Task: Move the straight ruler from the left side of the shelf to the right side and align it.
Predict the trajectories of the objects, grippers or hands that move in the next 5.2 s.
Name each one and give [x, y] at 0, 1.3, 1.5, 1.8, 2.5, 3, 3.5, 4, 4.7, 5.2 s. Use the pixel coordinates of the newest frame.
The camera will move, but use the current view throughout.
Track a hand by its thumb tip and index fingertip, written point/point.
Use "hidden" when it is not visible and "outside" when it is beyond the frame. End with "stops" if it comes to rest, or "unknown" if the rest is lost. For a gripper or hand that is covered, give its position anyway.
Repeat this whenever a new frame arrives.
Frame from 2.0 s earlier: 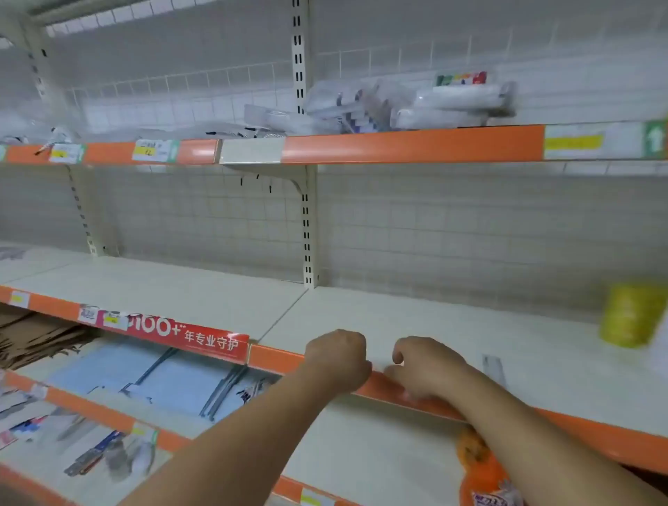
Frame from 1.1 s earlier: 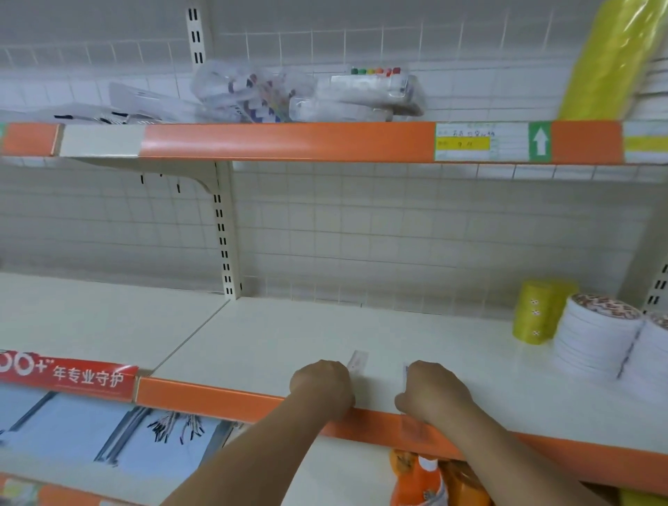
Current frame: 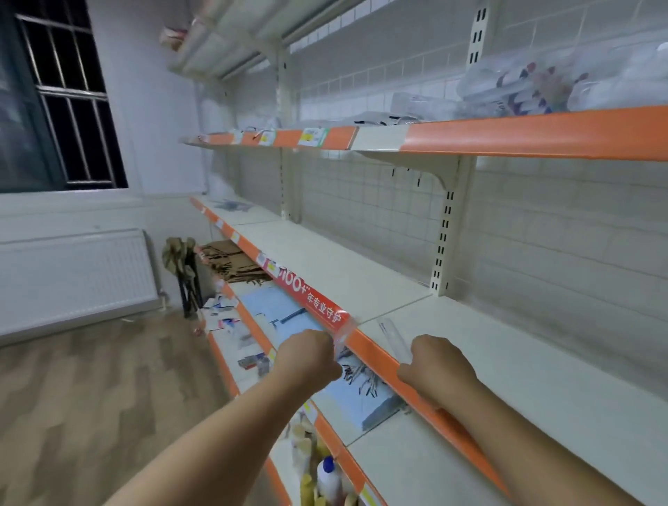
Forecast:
clear straight ruler: [403, 353] [145, 263] [152, 244] [163, 231] [145, 213] [162, 201] [189, 194] [217, 193] [229, 199] [228, 201]
pink patterned straight ruler: [341, 336] [116, 266] [126, 246] [137, 233] [127, 213] [147, 202] [180, 193] hidden hidden hidden
left hand: [332, 361]/[320, 362] [109, 272]/[107, 278] [121, 254]/[117, 259] [132, 241]/[129, 244] [126, 217]/[121, 221] [147, 206]/[143, 208] [177, 197]/[175, 199] [210, 194]/[210, 196] [223, 200]/[228, 200] [227, 202]/[233, 200]
right hand: [407, 364]/[421, 365] [160, 274]/[162, 275] [167, 254]/[171, 257] [173, 241]/[176, 243] [154, 223]/[157, 223] [168, 207]/[171, 208] [193, 200]/[196, 201] [221, 199]/[226, 199] [233, 205]/[238, 203] [236, 206]/[239, 206]

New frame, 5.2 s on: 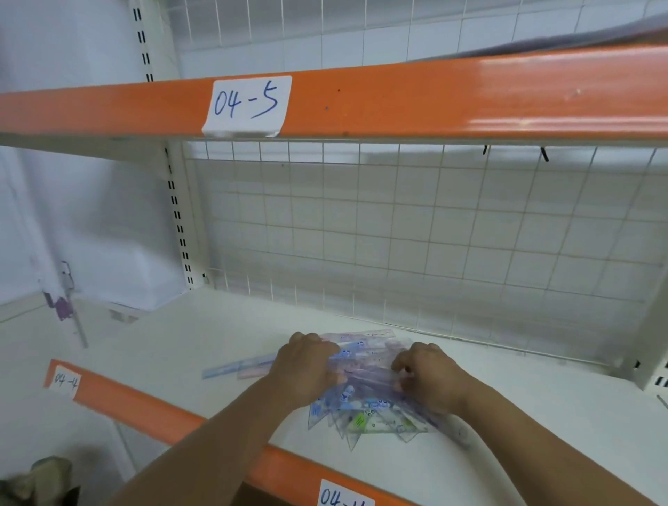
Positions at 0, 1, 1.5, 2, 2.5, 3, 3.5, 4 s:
clear straight ruler: [374, 376] [372, 380] [369, 375] [390, 387] [533, 434] outside outside outside
left hand: [342, 370]/[339, 343] [347, 374]/[349, 355] [341, 379]/[343, 333] [328, 371]/[329, 360] [439, 402]/[434, 386] outside outside outside
right hand: [401, 376]/[388, 365] [390, 389]/[382, 366] [399, 375]/[385, 347] [432, 393]/[413, 368] [567, 443]/[548, 403] outside outside outside

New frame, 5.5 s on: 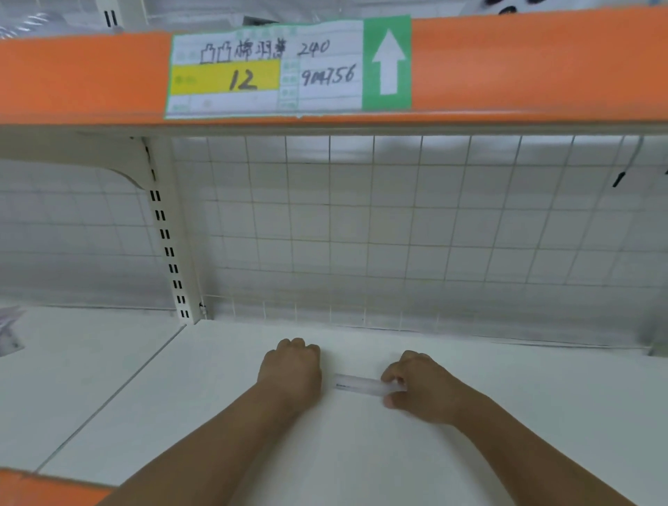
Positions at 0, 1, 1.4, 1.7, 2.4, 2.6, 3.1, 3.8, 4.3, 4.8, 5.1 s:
clear straight ruler: [374, 386] [372, 393] [382, 394] [389, 394] stops
left hand: [311, 361]/[309, 355] [305, 367]/[299, 362] [262, 373]/[258, 374] [174, 385]/[172, 385] outside outside outside outside outside outside outside
right hand: [381, 395]/[377, 378] [375, 396]/[374, 372] [311, 385]/[315, 376] [231, 394]/[238, 383] outside outside outside outside outside outside outside

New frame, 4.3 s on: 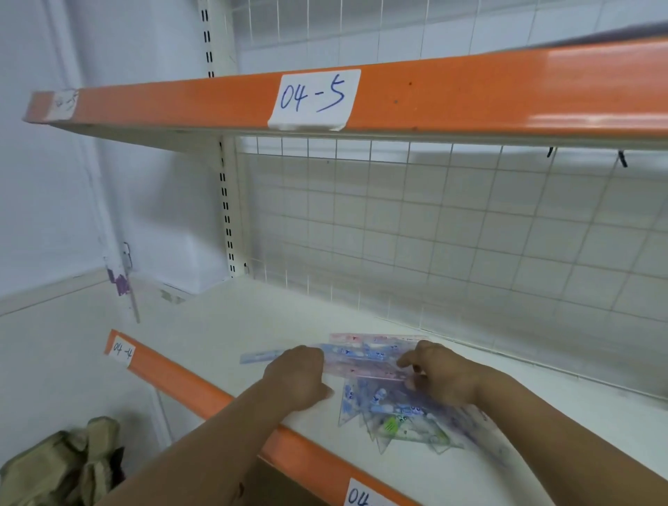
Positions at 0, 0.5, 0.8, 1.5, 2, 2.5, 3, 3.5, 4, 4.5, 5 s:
pink patterned straight ruler: [365, 370] [372, 365] [376, 362] [380, 366] [468, 403] outside outside outside outside outside outside
left hand: [330, 384]/[320, 361] [332, 368]/[321, 355] [345, 361]/[343, 334] [328, 374]/[325, 352] [385, 383]/[390, 381] [631, 487]/[606, 470] outside outside outside outside outside
right hand: [404, 375]/[394, 361] [425, 355]/[416, 364] [427, 357]/[419, 367] [432, 372]/[417, 349] [525, 427]/[512, 405] outside unknown

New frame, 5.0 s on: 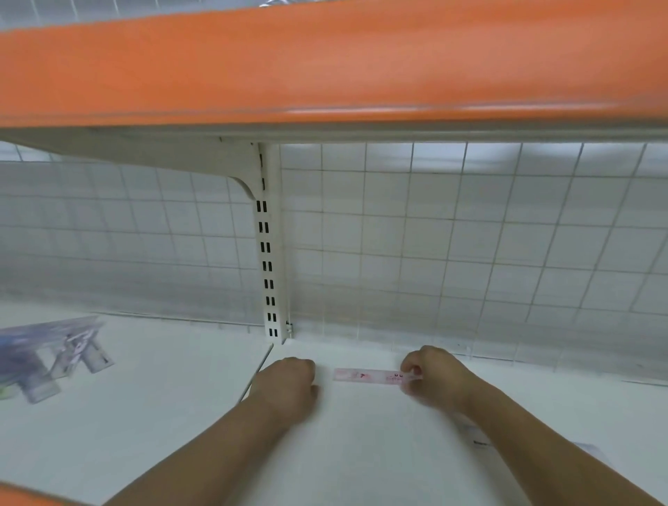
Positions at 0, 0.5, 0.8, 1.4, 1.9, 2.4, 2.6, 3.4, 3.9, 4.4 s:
pink patterned straight ruler: [376, 377] [374, 378] [372, 376] [389, 380] stops
left hand: [313, 379]/[308, 375] [309, 378]/[303, 374] [301, 376]/[295, 374] [76, 430]/[88, 431] outside outside outside outside outside outside
right hand: [406, 380]/[410, 382] [402, 376]/[397, 370] [383, 373]/[385, 360] [197, 390]/[204, 394] outside outside outside outside outside outside

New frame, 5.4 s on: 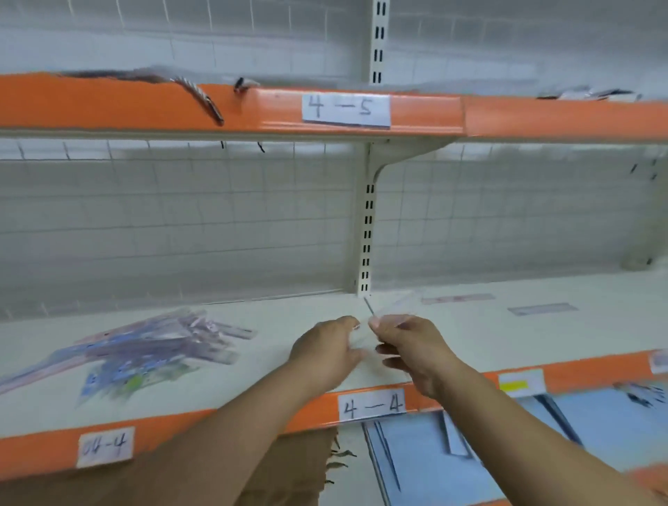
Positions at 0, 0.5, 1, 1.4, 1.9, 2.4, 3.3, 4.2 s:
clear straight ruler: [384, 318] [543, 361] [565, 320] [541, 300] [533, 308] [532, 310] [538, 307] hidden
left hand: [364, 344]/[356, 321] [518, 368]/[513, 348] [515, 320]/[510, 306] [511, 302]/[501, 296] [504, 303]/[490, 300] [505, 304]/[488, 302] [505, 305]/[489, 305] [386, 359]/[370, 367]
right hand: [362, 320]/[369, 321] [587, 403]/[566, 362] [628, 361]/[614, 331] [570, 301]/[556, 288] [554, 303]/[539, 298] [549, 304]/[538, 306] [543, 295]/[533, 294] [405, 338]/[398, 340]

